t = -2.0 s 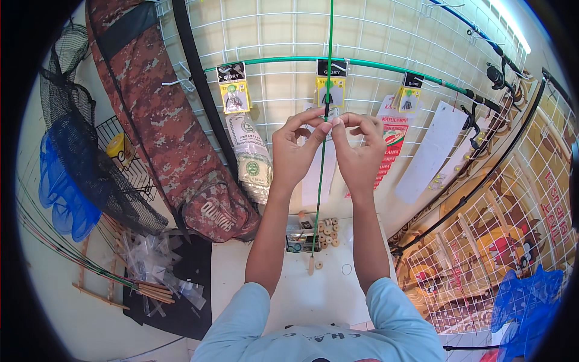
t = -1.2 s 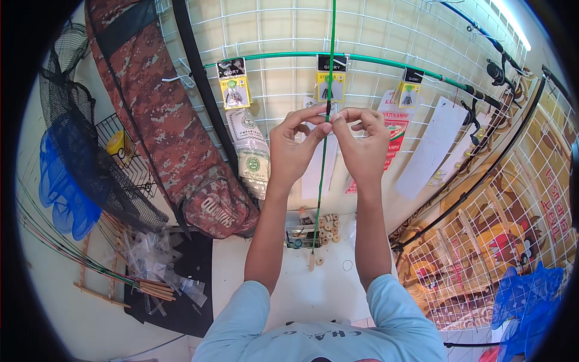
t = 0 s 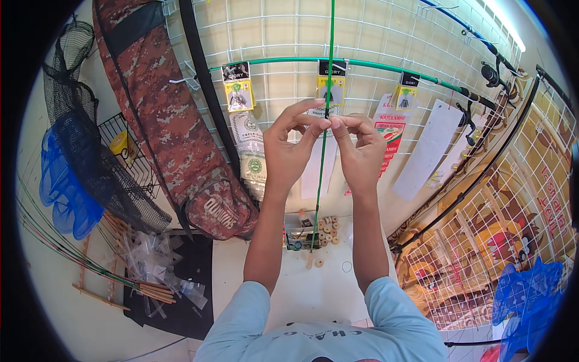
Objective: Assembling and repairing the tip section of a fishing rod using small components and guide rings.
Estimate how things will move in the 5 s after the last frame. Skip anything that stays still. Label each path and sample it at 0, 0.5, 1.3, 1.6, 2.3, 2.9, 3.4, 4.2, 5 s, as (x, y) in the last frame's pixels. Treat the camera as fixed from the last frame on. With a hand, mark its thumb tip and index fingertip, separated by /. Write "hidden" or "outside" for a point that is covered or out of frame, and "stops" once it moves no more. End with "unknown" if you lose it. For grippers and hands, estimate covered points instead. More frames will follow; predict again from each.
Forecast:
green fishing rod with wooden handle: (325, 132) (323, 131) (320, 135) (316, 140) (303, 156) (286, 174) (264, 203) (257, 229) (271, 238)
left hand: (327, 125)/(319, 105) (321, 124)/(319, 114) (314, 116)/(313, 108) (316, 109)/(316, 102) (299, 114)/(304, 108) (274, 157)/(275, 155) (259, 202)/(261, 200) (255, 237)/(256, 234) (279, 264)/(285, 261)
right hand: (332, 122)/(334, 120) (330, 123)/(331, 118) (321, 141)/(329, 128) (311, 182)/(314, 174) (313, 211)/(309, 205) (321, 224)/(316, 221) (317, 246)/(313, 243) (315, 257)/(314, 254) (340, 265)/(339, 261)

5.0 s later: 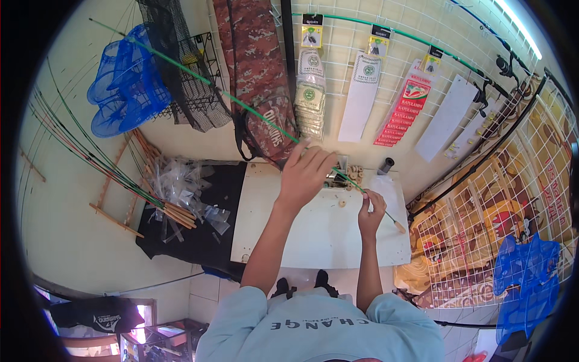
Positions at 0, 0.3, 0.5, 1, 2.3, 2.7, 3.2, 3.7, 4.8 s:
green fishing rod with wooden handle: (314, 152) (301, 196) (300, 210) (301, 225) (295, 237) (291, 236) (286, 237) (285, 237) (296, 238)
left hand: (324, 164)/(330, 161) (303, 197)/(305, 197) (293, 209)/(296, 210) (291, 222)/(293, 223) (266, 233)/(267, 232) (262, 236)/(262, 234) (252, 238)/(251, 237) (262, 241)/(263, 238) (293, 249)/(293, 248)
right hand: (365, 196)/(365, 192) (353, 210)/(351, 206) (345, 218)/(342, 214) (341, 230)/(339, 227) (297, 243)/(296, 233) (281, 239)/(277, 232) (260, 239)/(256, 233) (282, 243)/(277, 235) (300, 248)/(299, 244)

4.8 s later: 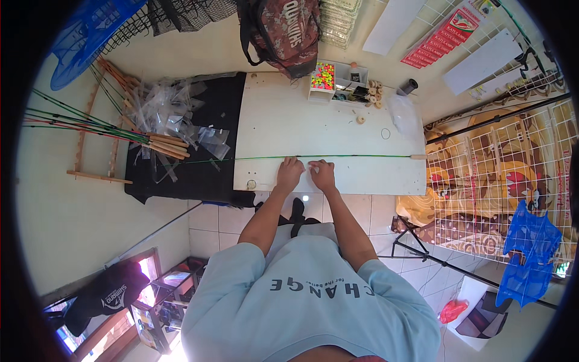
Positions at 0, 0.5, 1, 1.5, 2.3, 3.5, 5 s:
green fishing rod with wooden handle: (303, 156) (303, 156) (303, 156) (303, 156) (296, 160) (296, 156) (289, 162)
left hand: (302, 171)/(301, 169) (290, 161)/(289, 159) (278, 157)/(277, 154) (263, 152)/(262, 151) (245, 156)/(244, 155) (249, 155)/(248, 156) (251, 165)/(250, 164)
right hand: (310, 170)/(309, 164) (294, 157)/(292, 155) (284, 156)/(283, 154) (271, 154)/(271, 152) (257, 158)/(255, 153) (281, 156)/(275, 157) (286, 170)/(278, 168)

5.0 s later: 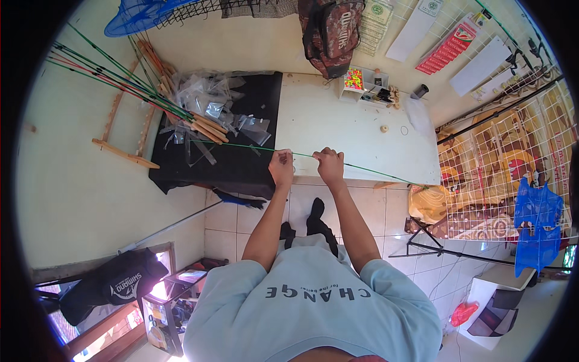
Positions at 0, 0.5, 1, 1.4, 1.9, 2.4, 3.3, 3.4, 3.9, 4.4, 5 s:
green fishing rod with wooden handle: (317, 157) (301, 151) (304, 145) (310, 140) (321, 136) (329, 138) (347, 140) (347, 140) (348, 145) (350, 145) (353, 144)
left hand: (289, 153)/(288, 152) (291, 147)/(290, 146) (301, 142)/(299, 139) (309, 135)/(304, 132) (321, 131)/(320, 128) (330, 133)/(330, 131) (349, 145)/(349, 143) (349, 146)/(350, 144) (351, 151)/(353, 149) (352, 153)/(351, 149) (357, 152)/(357, 147)
right hand: (322, 158)/(314, 157) (318, 159)/(313, 156) (322, 154)/(319, 151) (324, 152)/(322, 149) (331, 151)/(330, 147) (335, 154)/(335, 151) (354, 154)/(354, 149) (355, 154)/(356, 149) (357, 156)/(357, 153) (359, 158)/(358, 153) (364, 153)/(362, 152)

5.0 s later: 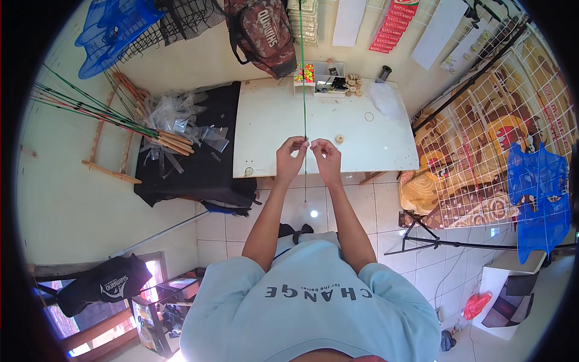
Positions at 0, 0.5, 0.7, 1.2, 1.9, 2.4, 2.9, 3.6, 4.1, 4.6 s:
right hand: (313, 145)/(311, 144) (315, 145)/(313, 144) (315, 144)/(313, 144) (315, 144)/(313, 143) (315, 141)/(313, 139) (317, 142)/(320, 134) (319, 143)/(317, 143) (314, 143)/(312, 143) stops

